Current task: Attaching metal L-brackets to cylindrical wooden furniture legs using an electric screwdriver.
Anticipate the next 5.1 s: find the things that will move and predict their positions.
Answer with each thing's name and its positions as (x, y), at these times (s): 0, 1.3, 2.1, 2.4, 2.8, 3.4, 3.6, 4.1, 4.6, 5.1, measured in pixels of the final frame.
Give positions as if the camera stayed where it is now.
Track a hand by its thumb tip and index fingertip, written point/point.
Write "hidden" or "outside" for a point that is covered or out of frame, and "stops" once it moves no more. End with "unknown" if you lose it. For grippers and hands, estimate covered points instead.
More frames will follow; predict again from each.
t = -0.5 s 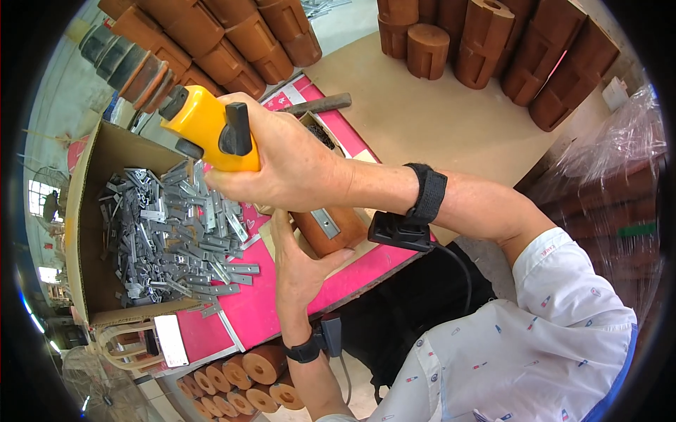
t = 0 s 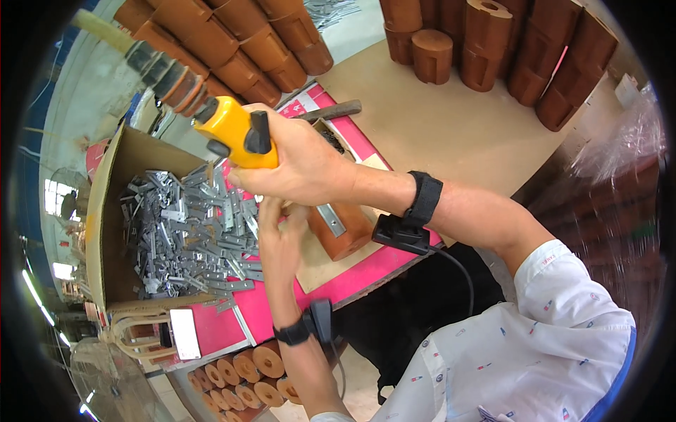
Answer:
yellow electric screwdriver: (239, 134) (255, 120) (214, 138) (211, 148) (210, 147) (222, 153) (226, 151) (226, 162) (232, 162) (243, 165)
metal L-bracket: (332, 219) (332, 219) (332, 219) (332, 219) (332, 219) (332, 219) (332, 219) (332, 219) (333, 236) (332, 234)
small screw: hidden (272, 174) (316, 233) (321, 231) (321, 230) hidden hidden hidden hidden hidden
left hand: (312, 216)/(288, 189) (273, 174)/(269, 167) (322, 238)/(298, 218) (323, 236)/(303, 218) (322, 236)/(303, 219) (319, 228)/(308, 212) (318, 227)/(310, 212) (320, 228)/(310, 214) (351, 251)/(306, 208) (349, 248)/(307, 209)
right hand: (231, 186)/(229, 131) (239, 163)/(243, 139) (201, 215)/(213, 159) (205, 222)/(212, 168) (204, 223)/(212, 165) (216, 211)/(218, 159) (219, 207)/(219, 155) (225, 215)/(224, 158) (233, 219)/(225, 149) (239, 223)/(232, 153)

